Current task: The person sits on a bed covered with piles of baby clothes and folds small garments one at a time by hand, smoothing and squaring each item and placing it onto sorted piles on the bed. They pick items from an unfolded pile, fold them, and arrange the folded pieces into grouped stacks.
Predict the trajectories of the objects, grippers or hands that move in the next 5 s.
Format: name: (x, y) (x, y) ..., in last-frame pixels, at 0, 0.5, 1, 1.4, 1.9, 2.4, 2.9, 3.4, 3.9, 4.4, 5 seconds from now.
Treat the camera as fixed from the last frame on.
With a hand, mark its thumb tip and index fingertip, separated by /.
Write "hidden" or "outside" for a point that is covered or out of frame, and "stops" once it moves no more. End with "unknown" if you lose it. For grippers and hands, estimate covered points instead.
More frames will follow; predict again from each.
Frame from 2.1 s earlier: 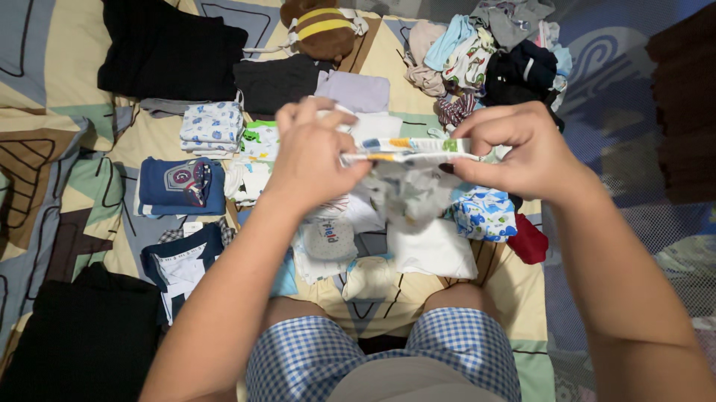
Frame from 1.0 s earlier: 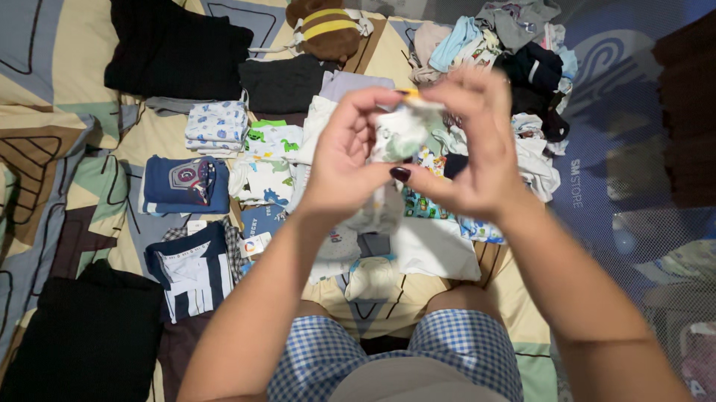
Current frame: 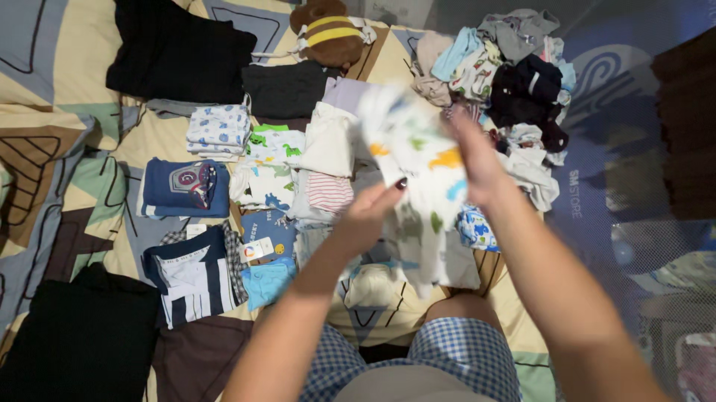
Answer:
white dinosaur-print baby garment: (416, 179) (389, 160) (394, 168) (386, 160) (393, 174) (342, 222) (273, 188) (263, 167) (277, 181) (267, 178) (267, 178)
left hand: (400, 188)/(414, 187) (378, 170)/(377, 155) (376, 172)/(386, 153) (378, 158)/(385, 134) (397, 216)/(400, 197) (317, 211)/(346, 209) (255, 201)/(262, 194) (271, 179)/(265, 160) (279, 213)/(271, 182) (301, 179)/(285, 157) (438, 215)/(442, 199)
right hand: (452, 114)/(435, 100) (424, 151)/(416, 115) (422, 149)/(413, 111) (414, 159)/(408, 111) (390, 136)/(402, 123) (369, 251)/(357, 234) (293, 190)/(290, 159) (297, 172)/(301, 158) (278, 192)/(281, 174) (415, 152)/(411, 141) (533, 150)/(532, 135)

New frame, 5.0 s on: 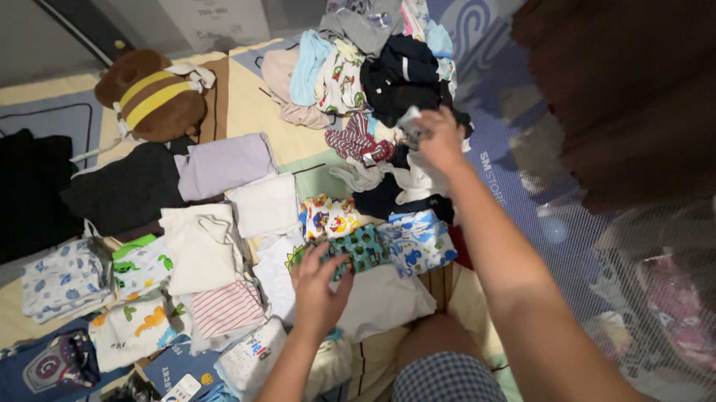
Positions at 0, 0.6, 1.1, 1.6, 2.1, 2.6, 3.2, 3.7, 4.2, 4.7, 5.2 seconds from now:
white baby garment with blue vehicle print: (417, 127) (330, 250) (262, 370) (287, 321) (255, 320) (186, 349) (185, 372) (188, 356) (159, 397) (169, 401) outside
left hand: (348, 275)/(344, 257) (290, 240)/(289, 238) (173, 323)/(212, 291) (234, 317)/(255, 285) (166, 316)/(199, 309) (143, 346)/(166, 319) (93, 387)/(125, 352) (111, 369)/(128, 346) (57, 387)/(76, 384) (102, 382)/(82, 374) (230, 370)/(213, 356)
right hand: (423, 138)/(415, 122) (405, 167)/(389, 135) (362, 218)/(336, 193) (350, 204)/(330, 176) (344, 209)/(326, 166) (294, 246)/(283, 223) (278, 231)/(253, 231) (293, 224)/(275, 202) (290, 256)/(265, 226) (293, 237)/(303, 230) (234, 365)/(220, 347)

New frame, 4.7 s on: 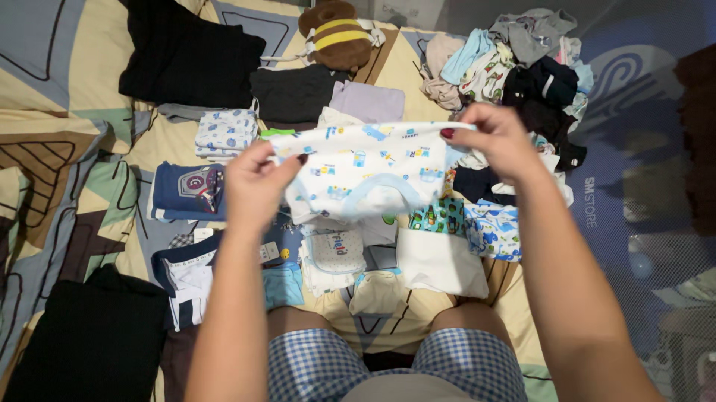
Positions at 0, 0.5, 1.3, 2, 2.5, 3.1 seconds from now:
white baby garment with blue vehicle print: (365, 168) (370, 195) (390, 220) (362, 134) (399, 132) (342, 157)
left hand: (301, 161)/(296, 149) (365, 202)/(360, 187) (364, 239)/(363, 224) (329, 169)/(323, 146) (347, 228)/(346, 213) (346, 213)/(341, 204)
right hand: (448, 136)/(456, 135) (375, 194)/(371, 181) (401, 201)/(399, 204) (389, 132)/(382, 116) (421, 113)/(405, 107) (358, 155)/(356, 139)

